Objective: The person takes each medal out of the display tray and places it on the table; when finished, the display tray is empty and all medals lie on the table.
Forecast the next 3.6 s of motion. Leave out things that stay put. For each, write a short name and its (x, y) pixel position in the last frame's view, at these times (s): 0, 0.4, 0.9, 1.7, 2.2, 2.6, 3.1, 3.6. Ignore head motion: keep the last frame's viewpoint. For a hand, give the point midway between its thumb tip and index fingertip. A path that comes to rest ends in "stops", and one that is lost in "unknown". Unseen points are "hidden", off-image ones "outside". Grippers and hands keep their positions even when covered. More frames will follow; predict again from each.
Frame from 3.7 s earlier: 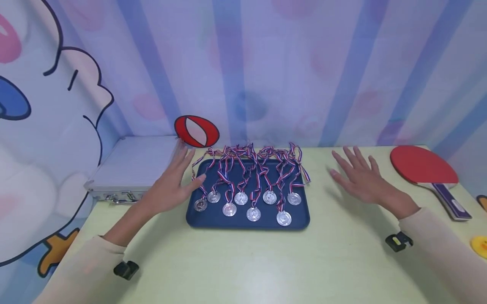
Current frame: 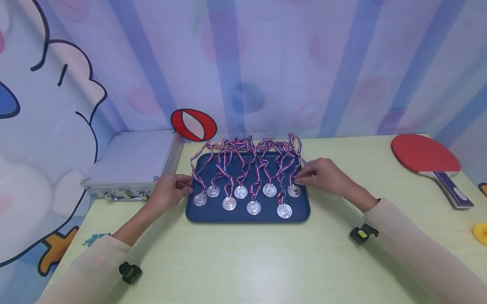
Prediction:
silver medal with striped ribbon: (294, 191) (294, 190) (294, 190) (293, 190) (296, 185) (311, 169) (343, 146) (372, 136)
right hand: (292, 179) (289, 181) (287, 182) (289, 180) (293, 175) (308, 160) (338, 141) (365, 133)

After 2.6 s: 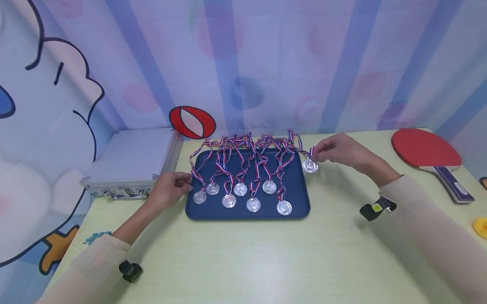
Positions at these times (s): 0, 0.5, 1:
silver medal with striped ribbon: (310, 165) (343, 143) (372, 132)
right hand: (307, 156) (337, 137) (365, 129)

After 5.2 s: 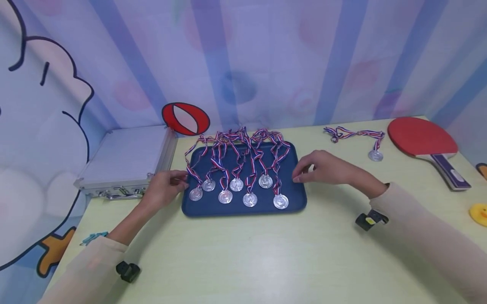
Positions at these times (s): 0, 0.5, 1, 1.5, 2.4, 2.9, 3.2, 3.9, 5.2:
silver medal with striped ribbon: (281, 201) (281, 201) (278, 201) (274, 201) (275, 200) (278, 199) (281, 199) (289, 193) (345, 134)
right hand: (290, 177) (277, 191) (275, 192) (271, 191) (273, 189) (275, 186) (275, 186) (281, 182) (336, 128)

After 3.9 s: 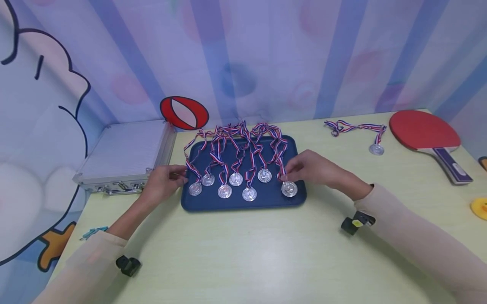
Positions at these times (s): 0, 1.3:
silver medal with striped ribbon: (289, 188) (346, 128)
right hand: (281, 177) (337, 123)

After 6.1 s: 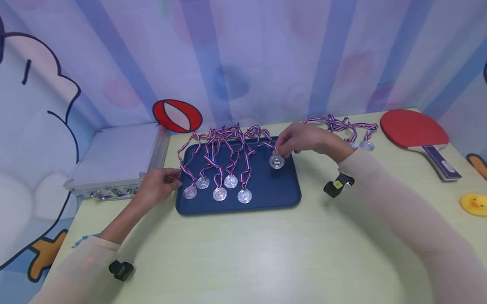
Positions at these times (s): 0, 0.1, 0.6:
silver medal with striped ribbon: (277, 161) (280, 156) (306, 133)
right hand: (274, 153) (277, 149) (302, 128)

